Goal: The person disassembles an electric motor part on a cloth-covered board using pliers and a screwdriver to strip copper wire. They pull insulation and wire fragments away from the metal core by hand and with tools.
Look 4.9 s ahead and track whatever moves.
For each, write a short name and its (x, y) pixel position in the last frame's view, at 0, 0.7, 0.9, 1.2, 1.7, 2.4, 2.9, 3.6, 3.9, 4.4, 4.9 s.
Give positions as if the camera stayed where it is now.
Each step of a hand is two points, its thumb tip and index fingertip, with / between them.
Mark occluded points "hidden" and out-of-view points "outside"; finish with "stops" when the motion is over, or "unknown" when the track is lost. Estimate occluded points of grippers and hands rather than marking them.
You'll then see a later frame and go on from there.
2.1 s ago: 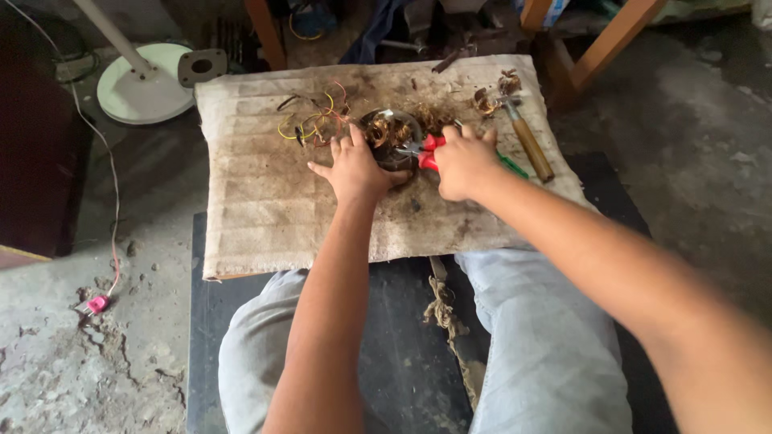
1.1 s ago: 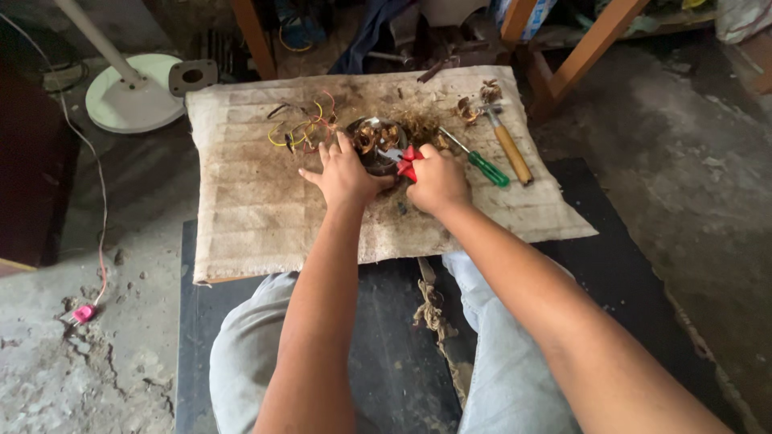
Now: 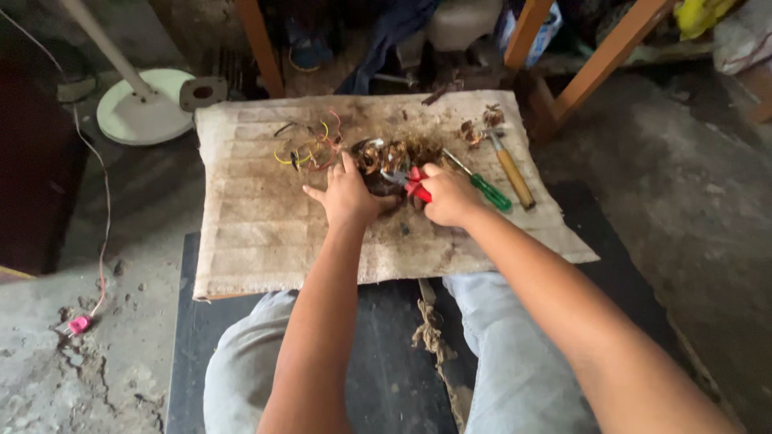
red-handled cutting pliers: (416, 184) (434, 179) (438, 179) (436, 175) (430, 182) (414, 175) (423, 178) (420, 178) (416, 185) (398, 186) (415, 184)
left hand: (396, 203)/(339, 148) (387, 208)/(334, 151) (388, 205)/(352, 133) (411, 188)/(341, 141) (397, 204)/(349, 133) stops
right hand: (426, 202)/(421, 196) (447, 205)/(427, 195) (448, 204)/(427, 195) (445, 203)/(425, 192) (443, 205)/(429, 203) (440, 197)/(440, 169) (434, 208)/(439, 192) (434, 198)/(437, 195) (441, 218)/(440, 194) (420, 210)/(429, 201) (429, 209)/(434, 196)

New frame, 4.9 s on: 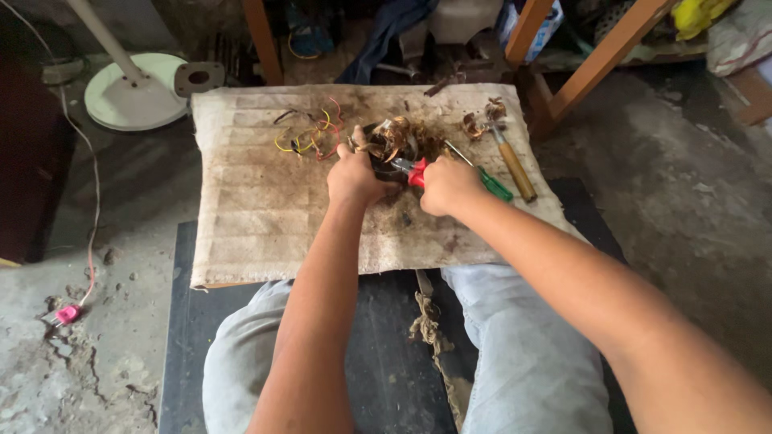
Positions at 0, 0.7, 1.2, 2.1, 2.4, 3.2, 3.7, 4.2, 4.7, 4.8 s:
red-handled cutting pliers: (419, 174) (425, 165) (423, 167) (424, 167) (425, 165) (427, 165) (455, 165) (446, 167) stops
left hand: (397, 191)/(349, 123) (396, 188)/(350, 121) (400, 190)/(354, 122) (400, 190)/(353, 127) (398, 190)/(349, 125) (399, 194)/(350, 126) (400, 192)/(352, 126) (419, 183)/(345, 142) (388, 193)/(373, 125) (396, 191)/(360, 132)
right hand: (432, 200)/(437, 187) (436, 203)/(445, 172) (433, 188)/(439, 180) (425, 190)/(433, 181) (442, 200)/(441, 178) (439, 186)/(438, 177) (466, 201)/(446, 177) (449, 205)/(446, 160) stops

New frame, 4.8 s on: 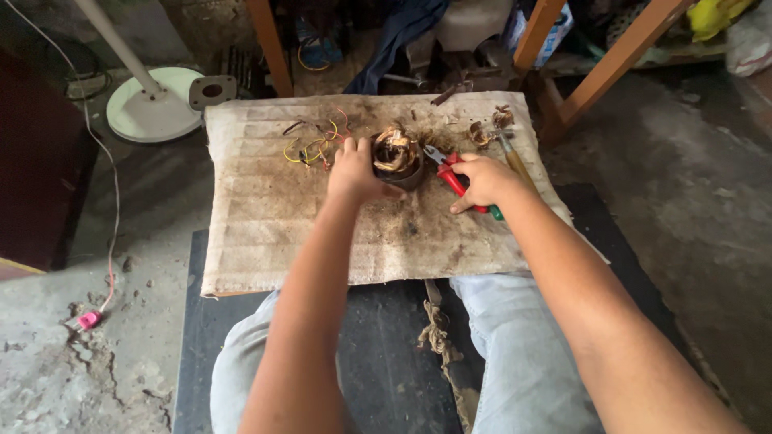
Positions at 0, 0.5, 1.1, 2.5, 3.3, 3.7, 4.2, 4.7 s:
red-handled cutting pliers: (451, 174) (451, 171) (459, 149) (411, 185) (437, 179) (446, 169) (422, 172) (427, 172)
left hand: (401, 199)/(364, 142) (409, 197)/(353, 138) (410, 199)/(354, 136) (411, 199)/(353, 137) stops
right hand: (456, 214)/(453, 170) (455, 213)/(452, 165) (488, 180)/(463, 157) (442, 210)/(447, 211) (459, 210)/(458, 199) (475, 194)/(472, 176) (453, 194)/(449, 156) (453, 198)/(452, 182)

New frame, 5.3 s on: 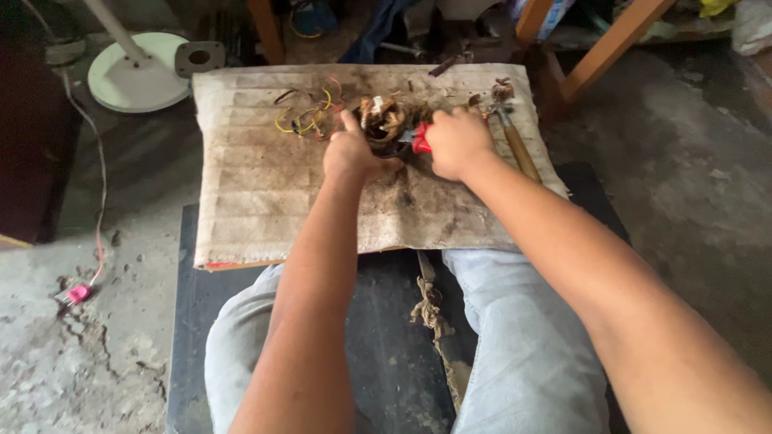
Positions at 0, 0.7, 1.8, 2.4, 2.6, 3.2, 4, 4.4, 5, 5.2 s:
red-handled cutting pliers: (422, 139) (433, 145) (433, 149) (466, 132) (467, 141) (433, 160) (429, 154) (430, 158) (433, 152) (433, 151)
round motor stator with copper windings: (382, 128) (388, 136) (382, 137) (385, 137) (385, 138) (381, 138) (384, 141) (390, 144) (383, 135) (383, 134)
clump of copper wire with white insulation: hidden (385, 116) (410, 105) (454, 67) (452, 98) stops
right hand: (445, 159)/(444, 148) (456, 158)/(435, 137) (447, 170)/(450, 149) (461, 152)/(459, 143) (462, 157)/(472, 155) (449, 185)/(448, 163) (437, 173)/(441, 159) (439, 175)/(443, 163) (444, 179)/(443, 163) (445, 178)/(446, 166)

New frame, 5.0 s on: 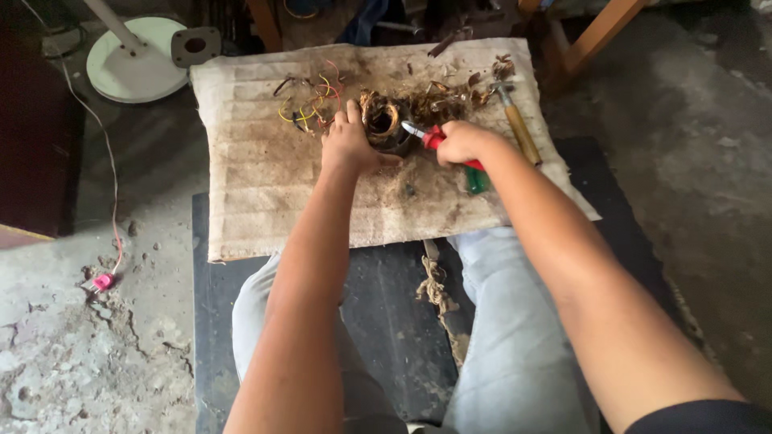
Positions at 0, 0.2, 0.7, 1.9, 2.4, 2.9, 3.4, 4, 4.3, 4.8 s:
red-handled cutting pliers: (435, 139) (436, 139) (424, 131) (430, 144) (426, 125) (430, 121) (427, 126) (428, 125) (430, 131) (420, 121)
right hand: (447, 166)/(446, 150) (448, 165)/(449, 152) (417, 155)/(425, 143) (458, 166)/(451, 139) (461, 137)/(448, 135) (472, 136)/(434, 131) (460, 142)/(442, 134) (455, 144)/(445, 134) (452, 152)/(444, 140) (458, 139)/(450, 117)

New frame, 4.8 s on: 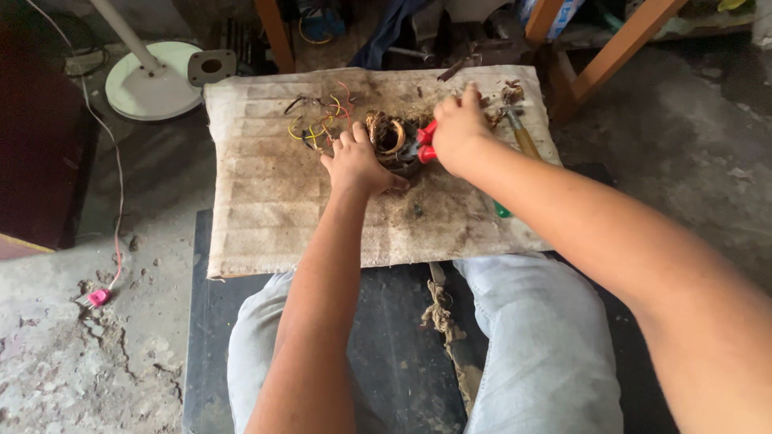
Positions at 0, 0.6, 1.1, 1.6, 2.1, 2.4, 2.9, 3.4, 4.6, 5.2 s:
red-handled cutting pliers: (428, 142) (436, 150) (437, 156) (438, 150) (426, 146) (423, 149) (433, 157) (423, 154) (428, 162) (420, 151)
right hand: (466, 161)/(458, 140) (460, 176)/(459, 166) (460, 188)/(450, 167) (473, 171)/(465, 163) (467, 169)/(457, 156) (454, 164)/(453, 153) (451, 185)/(448, 170) (449, 173)/(448, 155) (458, 190)/(449, 165) (454, 180)/(439, 159)

